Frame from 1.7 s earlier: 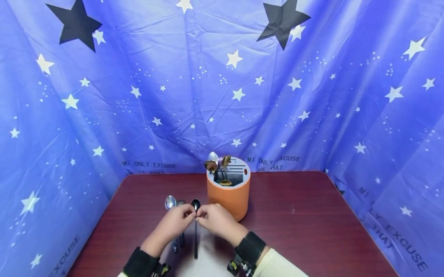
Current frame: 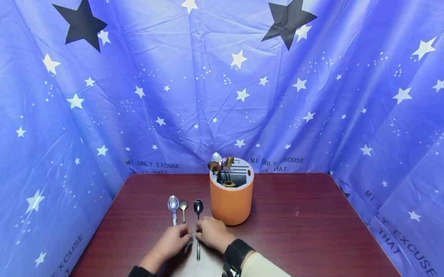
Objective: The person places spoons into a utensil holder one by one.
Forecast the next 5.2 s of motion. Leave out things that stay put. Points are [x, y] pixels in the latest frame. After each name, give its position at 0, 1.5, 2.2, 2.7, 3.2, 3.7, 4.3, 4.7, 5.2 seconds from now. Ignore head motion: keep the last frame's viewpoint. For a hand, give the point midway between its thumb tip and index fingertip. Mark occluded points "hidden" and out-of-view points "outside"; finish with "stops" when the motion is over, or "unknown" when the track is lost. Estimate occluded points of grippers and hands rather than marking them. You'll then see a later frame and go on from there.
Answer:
left hand: [193, 238] [197, 239] [203, 248] [203, 248] [203, 247] [205, 247] [205, 248] [207, 246] [204, 243]
right hand: [199, 235] [205, 224] [203, 230] [203, 230] [202, 229] [201, 228] [200, 223] stops

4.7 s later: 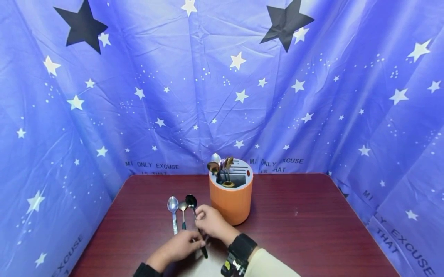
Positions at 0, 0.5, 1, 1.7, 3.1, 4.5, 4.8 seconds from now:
black long-handled spoon: [198, 227] [198, 225] [198, 223] [200, 219] [208, 203] [219, 187] [221, 183]
left hand: [206, 246] [204, 243] [203, 242] [205, 237] [210, 226] [221, 210] [223, 206]
right hand: [199, 220] [198, 221] [198, 216] [201, 209] [209, 190] [221, 177] [223, 176]

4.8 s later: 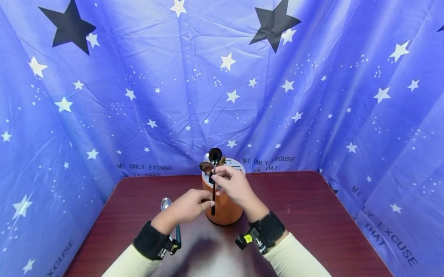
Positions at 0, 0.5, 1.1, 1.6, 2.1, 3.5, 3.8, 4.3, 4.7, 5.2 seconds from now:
black long-handled spoon: [214, 182] [219, 177] [222, 172] [226, 166] [230, 158] [221, 168] stops
left hand: [216, 206] [219, 200] [222, 195] [225, 189] [229, 182] [204, 189] [198, 198] [189, 215] [185, 223] [180, 228]
right hand: [216, 175] [221, 170] [226, 165] [229, 159] [232, 152] [217, 177] [203, 193] [191, 212] [185, 222] [185, 232]

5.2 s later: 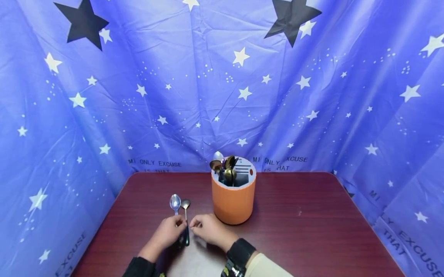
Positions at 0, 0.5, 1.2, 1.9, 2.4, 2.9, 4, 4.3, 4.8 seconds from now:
silver spoon with patterned handle: [177, 219] [177, 219] [176, 221] [180, 226] [185, 231] [189, 233] [192, 233] [195, 228] [200, 221]
left hand: [188, 226] [187, 228] [183, 226] [185, 226] [189, 231] [192, 232] [194, 225] [198, 219] [202, 212]
right hand: [193, 230] [193, 235] [193, 238] [192, 242] [193, 243] [194, 244] [198, 248] [200, 244] [206, 236]

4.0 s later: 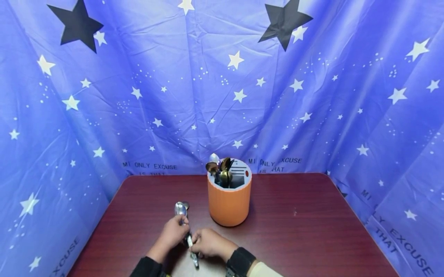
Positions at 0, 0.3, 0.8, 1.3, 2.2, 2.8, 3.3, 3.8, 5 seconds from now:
silver spoon with patterned handle: [189, 235] [191, 230] [197, 222] [202, 216] [208, 204] [210, 199] [213, 195] [216, 190] [220, 179]
left hand: [190, 227] [194, 222] [198, 214] [203, 209] [210, 197] [213, 192] [214, 190] [217, 186] [223, 177]
right hand: [194, 251] [197, 246] [202, 239] [207, 230] [212, 219] [215, 213] [217, 210] [219, 206] [223, 196]

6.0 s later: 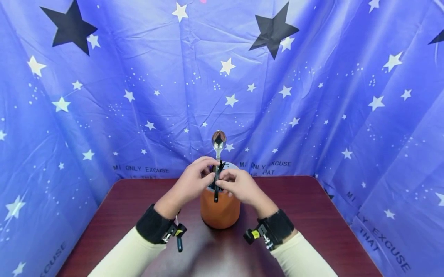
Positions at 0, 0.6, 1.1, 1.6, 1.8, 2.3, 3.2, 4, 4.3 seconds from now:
silver spoon with patterned handle: [218, 167] [222, 158] [220, 176] [215, 173] stops
left hand: [220, 170] [223, 162] [220, 172] [211, 184] [208, 189] [197, 204] [185, 224] [180, 231] [179, 232]
right hand: [220, 183] [224, 172] [228, 172] [220, 178] [210, 187] [195, 203] [187, 220] [181, 229] [180, 232]

